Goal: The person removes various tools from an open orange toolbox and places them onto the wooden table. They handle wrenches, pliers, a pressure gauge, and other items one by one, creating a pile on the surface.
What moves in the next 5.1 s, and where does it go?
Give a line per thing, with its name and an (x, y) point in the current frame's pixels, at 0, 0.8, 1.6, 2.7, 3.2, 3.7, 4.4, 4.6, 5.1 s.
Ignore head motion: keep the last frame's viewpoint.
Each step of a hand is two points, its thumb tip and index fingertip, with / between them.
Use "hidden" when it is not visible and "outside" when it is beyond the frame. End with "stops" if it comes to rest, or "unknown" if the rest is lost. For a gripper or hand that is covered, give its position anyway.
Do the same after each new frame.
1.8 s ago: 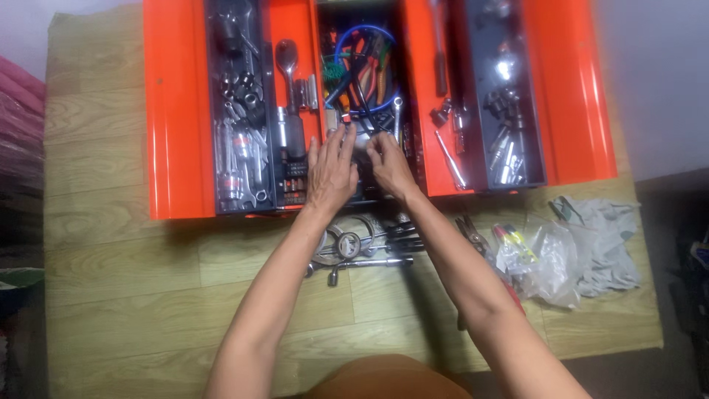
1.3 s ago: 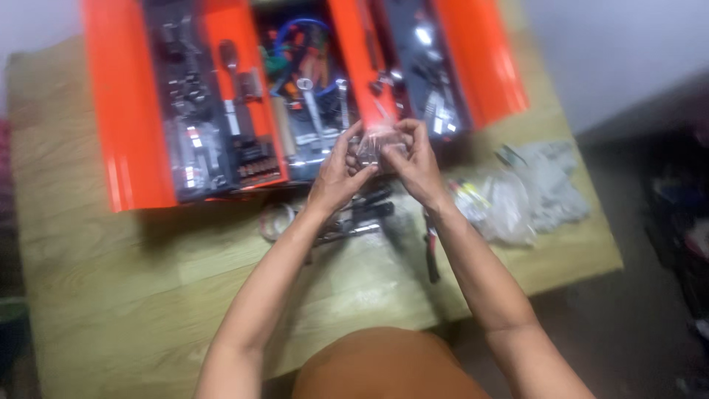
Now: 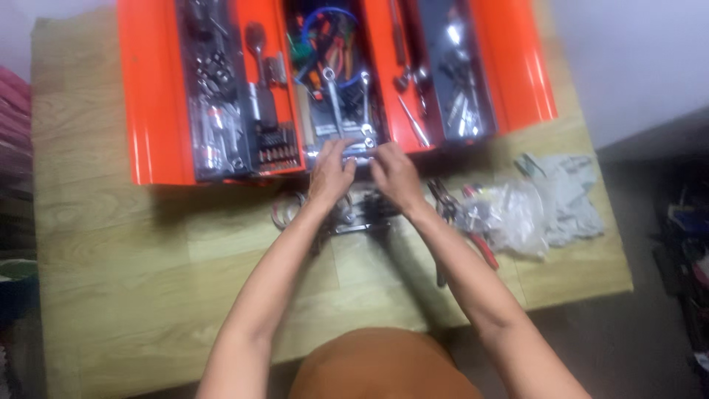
analog multimeter: (327, 117) (327, 117) (327, 117) (321, 137) (328, 138) (296, 223) (236, 252) (251, 251) (251, 251)
steel combination wrench: (335, 103) (330, 91) (381, 215) (400, 230) stops
left hand: (353, 159)/(352, 138) (330, 107)/(339, 110) (357, 205)/(348, 192) (342, 161)/(332, 167) (291, 125)/(347, 130) (276, 191)/(292, 200) (269, 214)/(262, 206) (326, 186)/(320, 170) (351, 135)/(341, 133)
right hand: (373, 162)/(370, 153) (340, 120)/(340, 108) (391, 220)/(391, 214) (329, 112)/(334, 97) (367, 152)/(359, 132) (324, 218)/(317, 184) (286, 229)/(278, 215) (333, 179)/(325, 175) (360, 148)/(360, 141)

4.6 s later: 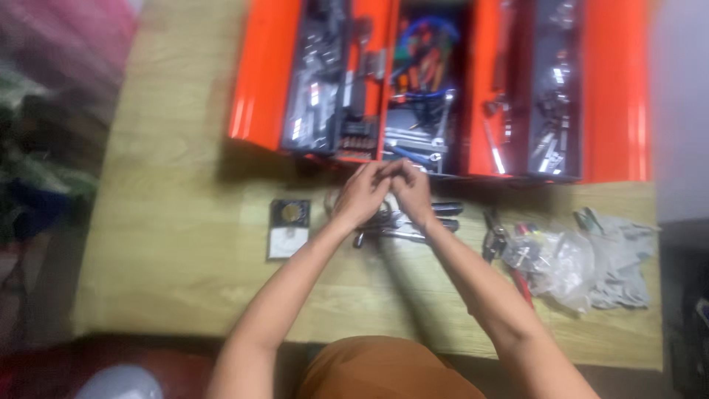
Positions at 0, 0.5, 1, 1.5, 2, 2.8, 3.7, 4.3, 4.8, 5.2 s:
analog multimeter: (289, 229) (289, 229) (289, 229) (289, 229) (289, 229) (289, 229) (289, 229) (303, 211) (294, 222) (294, 222)
long steel combination wrench: (444, 116) (444, 116) (450, 105) (467, 193) hidden hidden hidden hidden hidden hidden
silver metal bar tool: hidden hidden hidden hidden (487, 261) (481, 244) stops
left hand: (385, 184)/(382, 168) (410, 143)/(399, 138) (443, 121)/(440, 99) (438, 200)/(447, 185) (487, 219)/(504, 204) (440, 170)/(449, 161) (419, 141)/(428, 124) (327, 236)/(326, 213) (329, 193)/(333, 187) (382, 183)/(388, 171)
right hand: (392, 179)/(385, 173) (415, 158)/(416, 151) (423, 135)/(434, 112) (449, 229)/(442, 207) (484, 270)/(473, 257) (456, 195)/(450, 182) (412, 151)/(415, 132) (332, 202)/(343, 187) (371, 159)/(369, 154) (409, 125)/(410, 133)

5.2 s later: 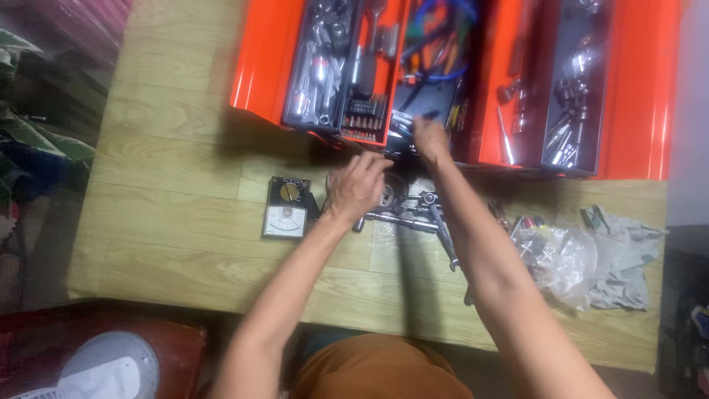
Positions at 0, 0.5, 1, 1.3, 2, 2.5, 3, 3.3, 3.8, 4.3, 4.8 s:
curved black hose: hidden hidden hidden (433, 68) (447, 45) (495, 128) (540, 206) (564, 249) (566, 257) stops
black hose with blue tip: hidden hidden hidden hidden hidden hidden (428, 42) (428, 42) (428, 42) (434, 45) (450, 42)
left hand: (380, 176)/(387, 163) (296, 202)/(298, 190) (330, 192)/(341, 180) (406, 129)/(419, 115) (434, 84)/(433, 74) (510, 66)/(527, 46) (559, 288)/(580, 284) (508, 278)/(532, 277) (445, 129)/(464, 113) (412, 78)/(421, 56) (416, 92)/(422, 58)
right hand: (415, 112)/(416, 121) (325, 197)/(319, 191) (337, 202)/(336, 196) (420, 121)/(420, 114) (438, 70)/(445, 70) (582, 78)/(601, 53) (631, 287)/(639, 282) (576, 271)/(598, 271) (512, 120)/(508, 109) (425, 62)/(430, 53) (425, 68)/(437, 60)

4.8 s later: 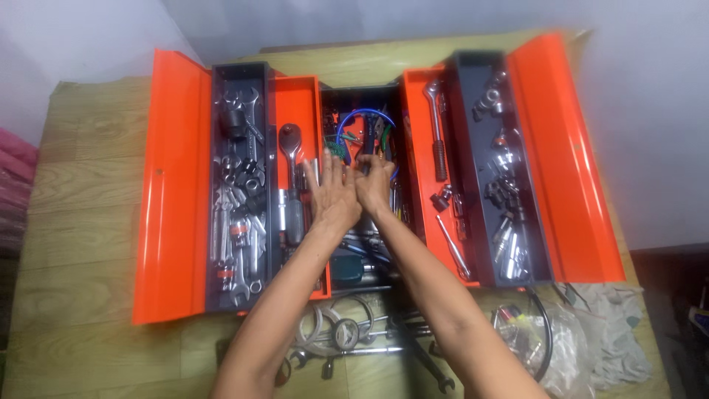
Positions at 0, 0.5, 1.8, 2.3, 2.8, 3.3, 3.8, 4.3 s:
tester with coiled green wire: (335, 150) (335, 150) (335, 150) (335, 150) (354, 164) (288, 331) (261, 327) (297, 379)
black hose with blue tip: (368, 142) (365, 179) (299, 390) stops
left hand: (349, 200)/(345, 166) (386, 290)/(377, 227) (347, 266)/(354, 241) (338, 194)/(336, 158) (340, 200)/(341, 161) (320, 252)/(308, 224) (226, 364)/(215, 350) (290, 322)/(294, 307)
right hand: (352, 169)/(362, 159) (373, 237)/(385, 205) (362, 247)/(358, 239) (337, 163)/(341, 142) (346, 168)/(362, 156) (310, 272)/(305, 243) (279, 317)/(283, 293) (300, 308)/(300, 291)

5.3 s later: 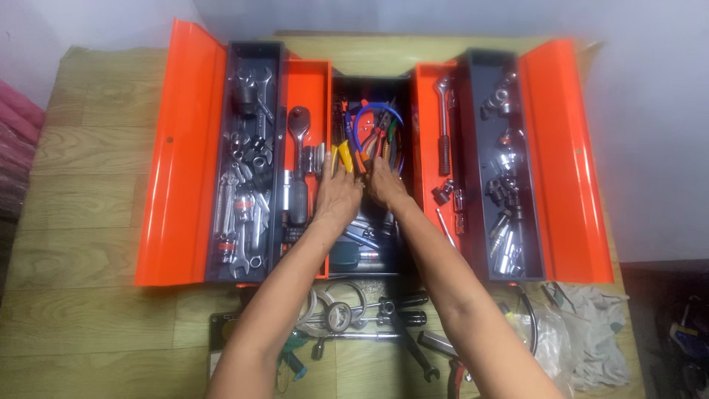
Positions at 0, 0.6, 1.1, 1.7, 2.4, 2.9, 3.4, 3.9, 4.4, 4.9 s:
blue hose with orange fitting: (377, 131) (354, 145) (551, 335) (385, 290) (341, 330) stops
blue and orange wire stripper: (347, 124) (347, 124) (347, 124) (347, 124) (347, 124) (347, 124) (342, 116) (382, 133) (212, 305) (191, 339)
left hand: (354, 191)/(357, 181) (360, 191)/(347, 178) (412, 210)/(422, 185) (353, 302)/(352, 283) (342, 272)/(347, 259) (339, 154)/(343, 137) (341, 151)/(337, 133) (366, 175)/(350, 144) (223, 313)/(209, 294) (194, 353)/(191, 344)
right hand: (367, 177)/(374, 168) (382, 177)/(376, 171) (642, 335)/(581, 302) (404, 318)/(405, 304) (368, 261)/(371, 249) (353, 159)/(355, 144) (347, 147)/(364, 128) (392, 180)/(397, 151) (260, 299)/(263, 282) (218, 366)/(213, 358)

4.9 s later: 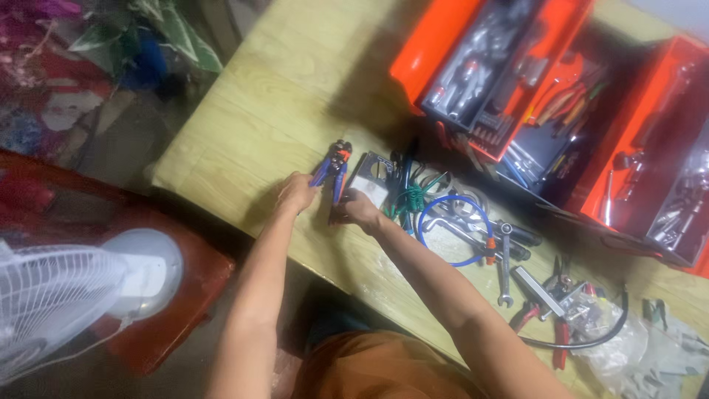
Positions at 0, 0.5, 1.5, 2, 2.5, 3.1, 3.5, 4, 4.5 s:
yellow-handled crimping tool: (539, 91) (539, 91) (511, 114) (580, 90) (451, 108) (352, 166) (349, 171) stops
left hand: (317, 188)/(315, 182) (445, 157)/(454, 151) (529, 110)/(490, 113) (577, 121)/(551, 83) (420, 118)/(419, 101) (343, 177)/(340, 165) (480, 173)/(500, 164) (563, 126)/(565, 117) (533, 120)/(527, 120)
right hand: (334, 205)/(329, 200) (423, 193)/(417, 188) (512, 132)/(508, 133) (553, 138)/(556, 135) (415, 145)/(423, 126) (349, 204)/(349, 191) (455, 176)/(456, 166) (563, 136)/(567, 132) (552, 132)/(548, 132)

